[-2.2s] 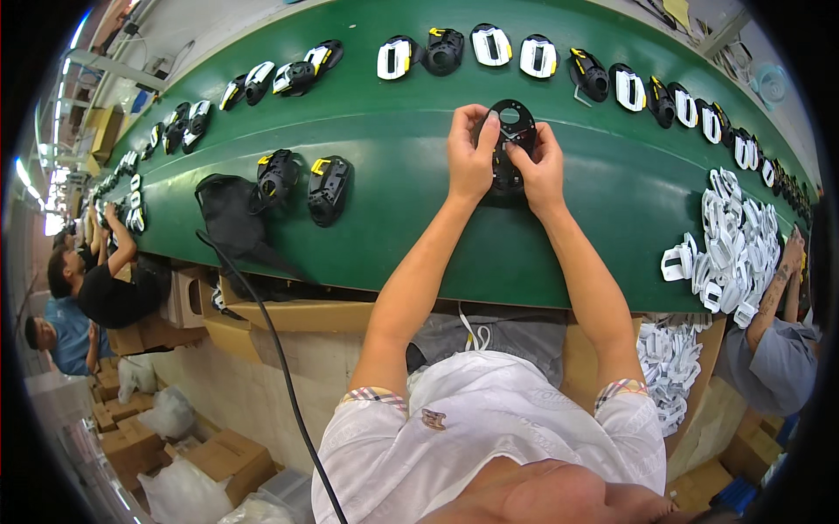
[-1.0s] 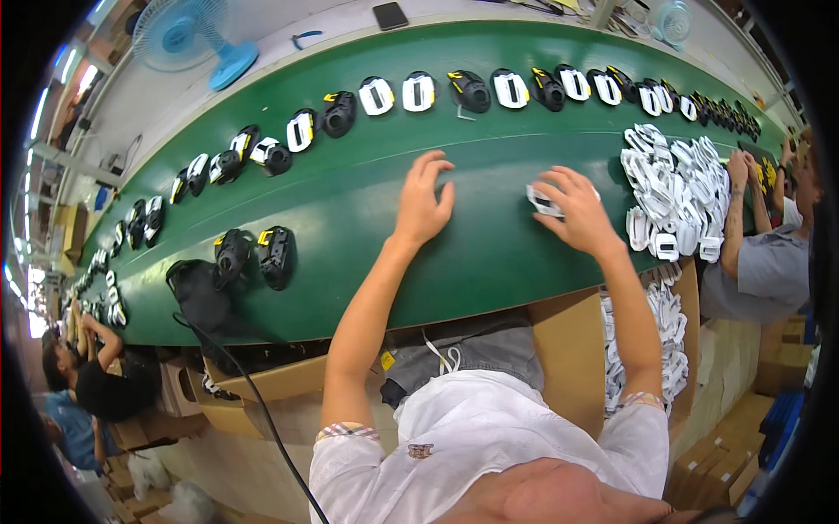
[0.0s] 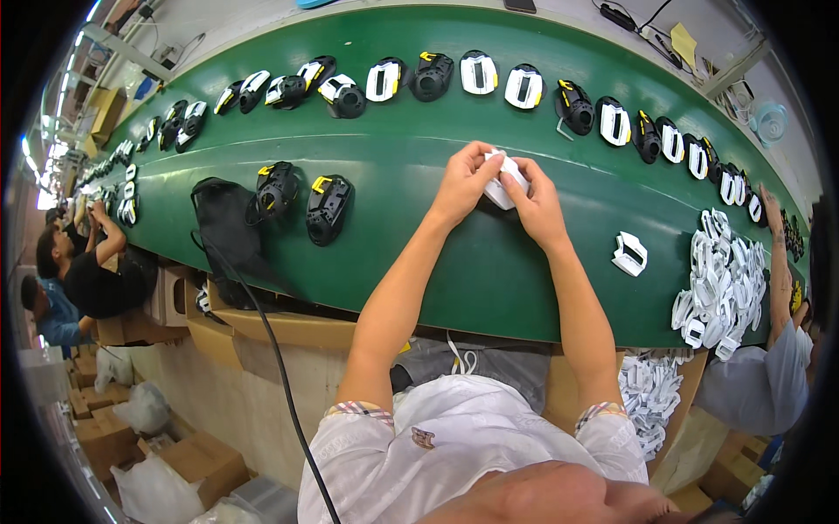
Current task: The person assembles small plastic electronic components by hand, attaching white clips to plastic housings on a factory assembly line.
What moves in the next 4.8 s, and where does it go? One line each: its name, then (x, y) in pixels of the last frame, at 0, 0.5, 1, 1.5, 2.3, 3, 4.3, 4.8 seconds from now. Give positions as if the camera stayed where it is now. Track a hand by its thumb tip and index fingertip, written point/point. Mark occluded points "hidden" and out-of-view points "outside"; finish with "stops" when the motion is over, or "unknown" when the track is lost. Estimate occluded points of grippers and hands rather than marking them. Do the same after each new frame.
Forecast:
black oval housing with yellow lever: (431, 76) (431, 76) (431, 76) (431, 76) (431, 76) (393, 74) (516, 185) (514, 178)
white slotted plastic clip: (505, 182) (518, 188) (518, 191) (516, 192) (514, 193) (499, 188) (518, 167) (508, 173)
left hand: (501, 156)/(503, 157) (515, 168)/(511, 176) (512, 164)/(509, 181) (510, 169)/(510, 186) (506, 169)/(506, 185) (424, 61)/(396, 52) (495, 151)/(507, 156) (505, 166)/(504, 156)
right hand: (506, 176)/(508, 168) (526, 168)/(525, 158) (516, 171)/(516, 182) (531, 168)/(522, 184) (526, 170)/(519, 186) (517, 162)/(515, 172) (535, 157)/(542, 143) (521, 175)/(511, 162)

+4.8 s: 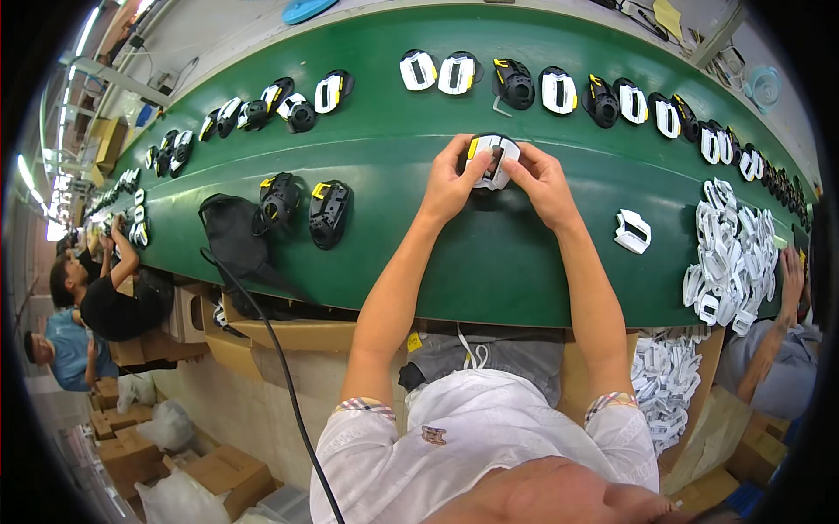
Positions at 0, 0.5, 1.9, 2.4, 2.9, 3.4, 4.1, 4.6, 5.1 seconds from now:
black oval housing with yellow lever: (490, 164) (497, 169) (479, 163) (491, 167) (482, 170) (343, 92) (337, 95) stops
white slotted plastic clip: (493, 161) (502, 164) hidden hidden hidden (335, 86) (328, 90) stops
white slotted plastic clip: (633, 232) (633, 232) (633, 232) (633, 232) (633, 232) (629, 235) (511, 150) (526, 183) (531, 191)
left hand: (492, 155)/(491, 146) (499, 157)/(494, 154) (468, 141)/(471, 129) (479, 152)/(476, 135) (472, 152)/(473, 143) (365, 114)/(355, 90) (511, 142)/(505, 123) (522, 151)/(519, 164) (528, 154)/(523, 172)
right hand: (508, 162)/(499, 151) (514, 155)/(505, 152) (502, 160)/(496, 144) (499, 171)/(508, 158) (494, 168)/(496, 150) (626, 241)/(632, 215) (519, 172)/(526, 120) (539, 163)/(533, 169) (540, 163)/(539, 180)

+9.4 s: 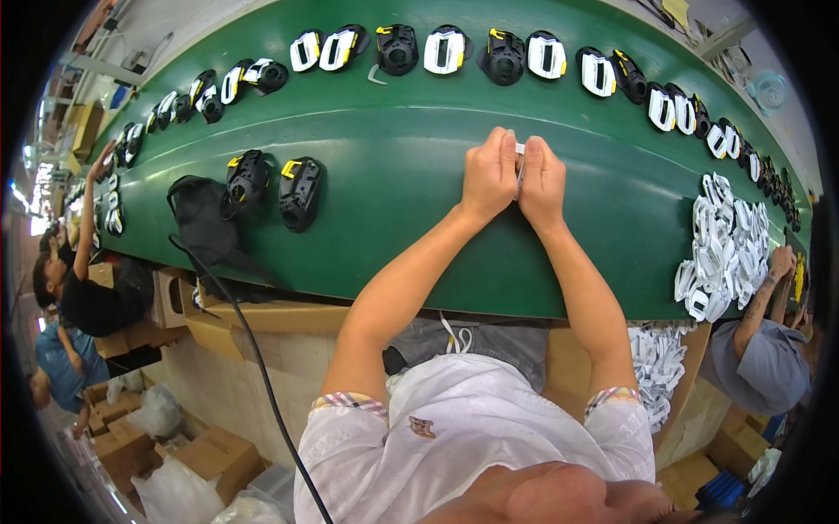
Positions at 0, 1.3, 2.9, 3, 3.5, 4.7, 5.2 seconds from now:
black oval housing with yellow lever: (397, 50) (397, 50) (397, 50) (371, 43) (600, 173) (545, 157) (522, 131)
white slotted plastic clip: (520, 164) (521, 167) (491, 167) (492, 166) (542, 133) (543, 148) hidden
left hand: (515, 136)/(515, 152) (519, 139)/(520, 153) (398, 45)/(357, 44) (386, 55)/(350, 46) (490, 117)/(495, 97) (535, 143)/(529, 132) (497, 105)/(510, 119)
right hand: (535, 140)/(526, 162) (543, 145)/(535, 171) (502, 140)/(499, 151) (499, 138)/(495, 147) (540, 119)/(531, 100) (546, 143)/(539, 127) (535, 165)/(518, 146)

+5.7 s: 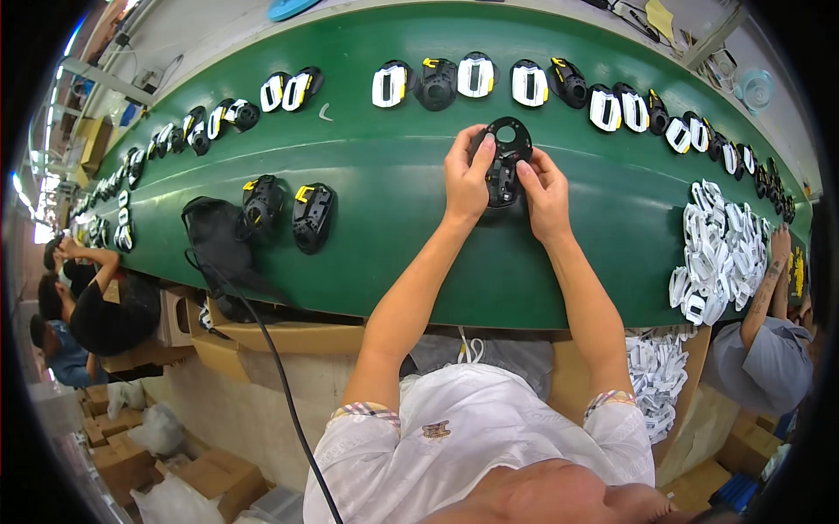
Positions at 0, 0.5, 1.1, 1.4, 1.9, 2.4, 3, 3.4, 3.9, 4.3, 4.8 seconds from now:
black oval housing with yellow lever: (505, 161) (517, 166) (480, 156) (319, 94) (336, 116) (322, 117) (300, 122) stops
white slotted plastic clip: hidden hidden hidden hidden (328, 109) (313, 116) (289, 118) stops
white slotted plastic clip: hidden hidden hidden hidden (663, 192) (565, 189) (547, 171) (491, 141) (501, 183) (500, 192) (503, 194)
white slotted plastic clip: hidden hidden hidden hidden hidden (568, 209) (544, 219) stops
left hand: (492, 139)/(495, 133) (502, 149)/(500, 137) (457, 135)/(456, 120) (312, 105)/(307, 83) (325, 128)/(316, 104) (355, 116)/(341, 89) (497, 153)/(498, 143) (480, 139)/(481, 137) (499, 157)/(505, 164) (500, 158)/(500, 179) (498, 161)/(497, 182)
right hand: (521, 164)/(519, 147) (516, 167)/(527, 156) (499, 174)/(505, 151) (610, 183)/(618, 165) (644, 204)/(663, 180) (549, 215)/(546, 188) (560, 159)/(554, 146) (520, 140)/(518, 128) (523, 161)/(521, 177) (507, 163)/(505, 174) (511, 173)/(508, 183)

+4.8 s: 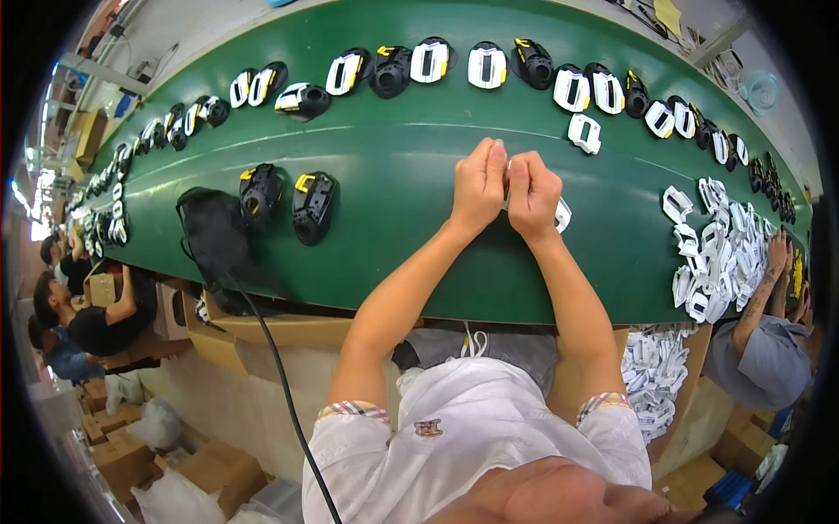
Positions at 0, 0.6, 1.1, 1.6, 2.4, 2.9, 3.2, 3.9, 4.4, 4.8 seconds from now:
black oval housing with yellow lever: (389, 72) (389, 72) (389, 72) (389, 72) (359, 61) (373, 62) (483, 143) (504, 169) (501, 167) (510, 169)
white slotted plastic clip: (507, 181) (513, 172) (512, 173) (516, 169) (501, 162) (496, 159) (515, 131) (510, 154) (510, 157) (517, 162)
left hand: (502, 146)/(501, 168) (506, 149)/(506, 165) (507, 149)/(504, 166) (512, 153)/(509, 163) (382, 45)/(352, 45) (394, 73)/(363, 56) (476, 112)/(480, 114) (500, 136)/(503, 141) (510, 143)/(498, 137) (516, 154)/(504, 145)
right hand: (517, 159)/(513, 170) (529, 153)/(522, 171) (525, 154)/(521, 170) (530, 151)/(524, 171) (510, 146)/(511, 149) (507, 149)/(506, 148) (533, 133)/(527, 111) (523, 147)/(527, 125) (519, 150)/(524, 129) (531, 151)/(534, 134)

